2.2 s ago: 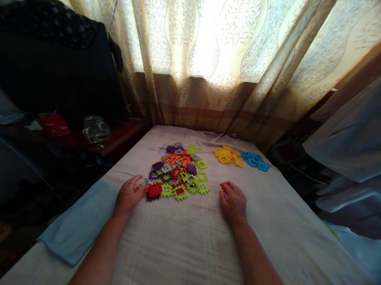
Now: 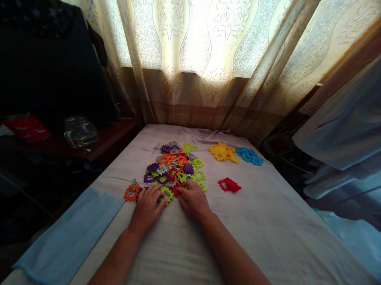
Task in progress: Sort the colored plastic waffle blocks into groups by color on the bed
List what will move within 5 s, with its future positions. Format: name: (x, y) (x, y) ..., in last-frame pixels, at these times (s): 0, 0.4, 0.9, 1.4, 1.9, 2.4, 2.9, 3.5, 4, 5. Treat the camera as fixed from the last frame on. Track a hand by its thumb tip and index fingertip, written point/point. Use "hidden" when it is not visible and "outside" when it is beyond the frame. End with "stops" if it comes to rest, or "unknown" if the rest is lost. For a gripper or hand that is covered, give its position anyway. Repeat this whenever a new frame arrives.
red waffle block: (176, 191) (180, 198) (221, 180) (223, 179) (225, 183) hidden hidden hidden hidden hidden
red open frame block: (173, 174) (173, 174) (173, 174) (173, 174) (174, 174) (205, 166) (226, 179) hidden hidden hidden
red waffle block: hidden hidden hidden hidden hidden hidden hidden hidden (180, 172) (233, 178)
right hand: (180, 195)/(176, 191) (182, 205)/(182, 202) (217, 181)/(220, 178) (219, 182)/(218, 182) (177, 174)/(180, 172) (209, 168)/(207, 165) (232, 178)/(226, 173) (174, 177)/(172, 171) (185, 169)/(185, 172) (238, 173)/(237, 174)

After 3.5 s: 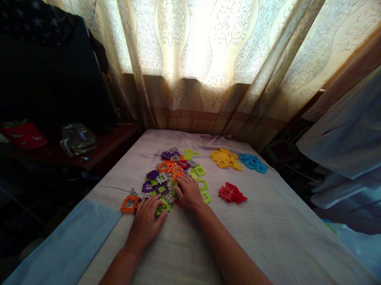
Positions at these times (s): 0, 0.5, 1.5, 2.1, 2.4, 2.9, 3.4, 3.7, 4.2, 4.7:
red waffle block: hidden (182, 182) (237, 188) (234, 190) hidden hidden hidden hidden hidden hidden
red open frame block: hidden hidden (185, 179) (185, 179) (185, 179) (186, 176) (225, 181) (225, 184) hidden hidden
solid purple waffle block: (190, 177) (190, 177) (190, 177) (172, 201) stops
left hand: (164, 210)/(163, 206) (164, 210)/(163, 204) (164, 210)/(162, 205) (166, 212)/(164, 195) (166, 212)/(166, 197) stops
right hand: (175, 187)/(173, 180) (187, 178)/(187, 181) (242, 183)/(242, 183) (179, 201)/(173, 194) (197, 185)/(194, 183) (194, 182)/(194, 182) (234, 181)/(232, 183) (229, 178)/(226, 176) (186, 164)/(188, 166) (185, 164)/(189, 166)

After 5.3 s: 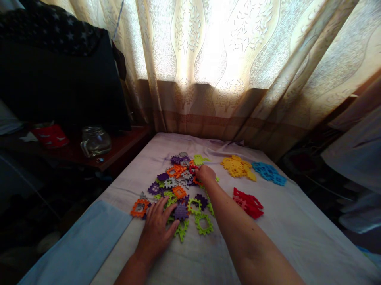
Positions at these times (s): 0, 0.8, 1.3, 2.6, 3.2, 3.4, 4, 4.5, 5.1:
red window block: (194, 172) (240, 196) hidden hidden hidden hidden hidden hidden hidden
lime green waffle block: hidden hidden hidden (218, 208) (218, 208) (216, 203) (229, 195) (238, 197) hidden
lime green frame block: hidden hidden hidden (211, 188) (211, 188) (211, 188) (211, 188) (211, 186) (234, 193)
lime green square frame block: (204, 224) (204, 224) (204, 224) (204, 223) (201, 206) stops
solid purple waffle block: (181, 212) (181, 212) (180, 210) (183, 200) stops
orange square frame block: (140, 208) (140, 208) (140, 208) hidden (162, 193) stops
left hand: (175, 219)/(175, 205) (174, 217)/(175, 203) (173, 217)/(174, 203) (168, 223)/(157, 197) (158, 188)/(156, 181) (158, 189)/(155, 182) (160, 190)/(156, 183) (157, 180)/(153, 175) (159, 180)/(154, 175)
right hand: (196, 170)/(200, 171) (244, 193)/(245, 189) (238, 197)/(234, 193) (205, 232)/(208, 208) (219, 204)/(214, 197) (213, 205)/(210, 201) (227, 202)/(227, 195) (214, 194)/(212, 190) (235, 192)/(234, 191)

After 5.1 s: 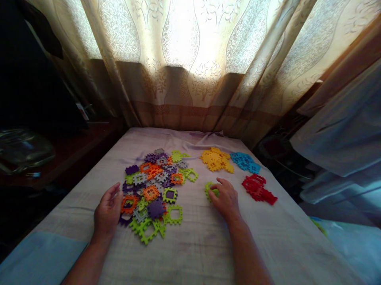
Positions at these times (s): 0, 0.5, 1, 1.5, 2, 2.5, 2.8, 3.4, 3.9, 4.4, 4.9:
lime green round-hole block: (192, 176) (192, 176) (213, 179) (219, 190) (219, 190) (219, 190) hidden hidden hidden hidden hidden
lime green waffle piece: hidden hidden hidden hidden (180, 179) (187, 181) (204, 184) hidden hidden hidden hidden
lime green triangle block: hidden hidden (187, 172) (187, 172) (187, 172) (187, 172) (187, 172) (184, 171) (190, 175) (211, 187) hidden
right hand: (212, 190)/(211, 188) (194, 183)/(193, 176) (215, 183)/(213, 183) (193, 184)/(191, 176) (184, 186)/(182, 180) (187, 184)/(187, 185) (208, 176)/(207, 179) (187, 176)/(188, 170) (191, 180)/(195, 175) (219, 187)/(225, 181) (178, 200)/(175, 194)

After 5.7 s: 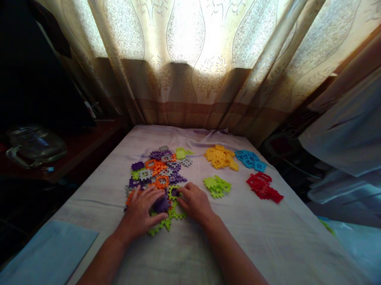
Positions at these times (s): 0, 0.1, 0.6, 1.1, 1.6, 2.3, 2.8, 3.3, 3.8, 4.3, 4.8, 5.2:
lime green square frame block: (174, 192) (175, 193) (180, 190) (218, 184) (215, 184) hidden hidden hidden hidden hidden hidden hidden
solid lime green block: hidden hidden hidden hidden (140, 174) (155, 178) (201, 182) (210, 183) (216, 184) hidden hidden hidden
lime green square frame block: (180, 209) (180, 209) (180, 209) (180, 209) (180, 209) (180, 209) (180, 209) (180, 209) (182, 212) (202, 187) stops
lime green waffle piece: hidden hidden hidden hidden hidden hidden hidden hidden hidden (152, 197) (152, 197) (174, 191)
solid purple waffle block: (161, 204) (163, 204) (136, 189) (134, 188) hidden hidden hidden hidden hidden hidden hidden hidden
left hand: (164, 213)/(164, 194) (166, 220)/(168, 195) (142, 190)/(139, 179) (127, 185)/(129, 179) (136, 180)/(138, 178) (149, 184)/(148, 185) (164, 195)/(164, 185) (140, 199)/(142, 194) (142, 201)/(141, 197) (143, 203)/(143, 198) (152, 207)/(153, 202) (151, 206)/(152, 195)
right hand: (179, 200)/(177, 192) (178, 200)/(177, 195) (181, 199)/(182, 196) (216, 182)/(217, 181) (211, 179)/(210, 179) (194, 185)/(191, 171) (203, 181)/(201, 174) (207, 178)/(203, 176) (186, 219)/(183, 205) (203, 194)/(204, 183) (174, 207)/(171, 199) (185, 191)/(183, 193)

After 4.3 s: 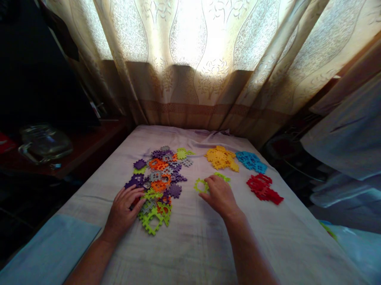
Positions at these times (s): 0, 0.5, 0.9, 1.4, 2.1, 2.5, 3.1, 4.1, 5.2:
lime green waffle piece: (152, 195) (152, 195) (174, 189) (216, 177) (217, 181) hidden hidden hidden hidden
lime green triangle block: (165, 214) (165, 214) (165, 214) (165, 214) (168, 208) (221, 179) (217, 183) hidden hidden
lime green round-hole block: (154, 222) (154, 222) (154, 222) (154, 222) (154, 222) (154, 222) (150, 221) (208, 184) (215, 184)
lime green window block: hidden hidden hidden hidden hidden hidden (147, 213) (147, 213) (166, 202)
left hand: (144, 201)/(144, 196) (153, 204)/(154, 199) (152, 203)/(153, 193) (135, 194)/(137, 189) (143, 201)/(144, 192) (148, 205)/(148, 195) (137, 196)/(137, 189) (148, 223)/(149, 202) (142, 204)/(143, 195)
right hand: (203, 193)/(204, 183) (174, 205)/(171, 198) (185, 190)/(183, 192) (219, 178)/(217, 178) (172, 205)/(170, 202) (221, 180)/(220, 178) (149, 237)/(154, 218) (204, 184)/(204, 185) (168, 210)/(171, 195)

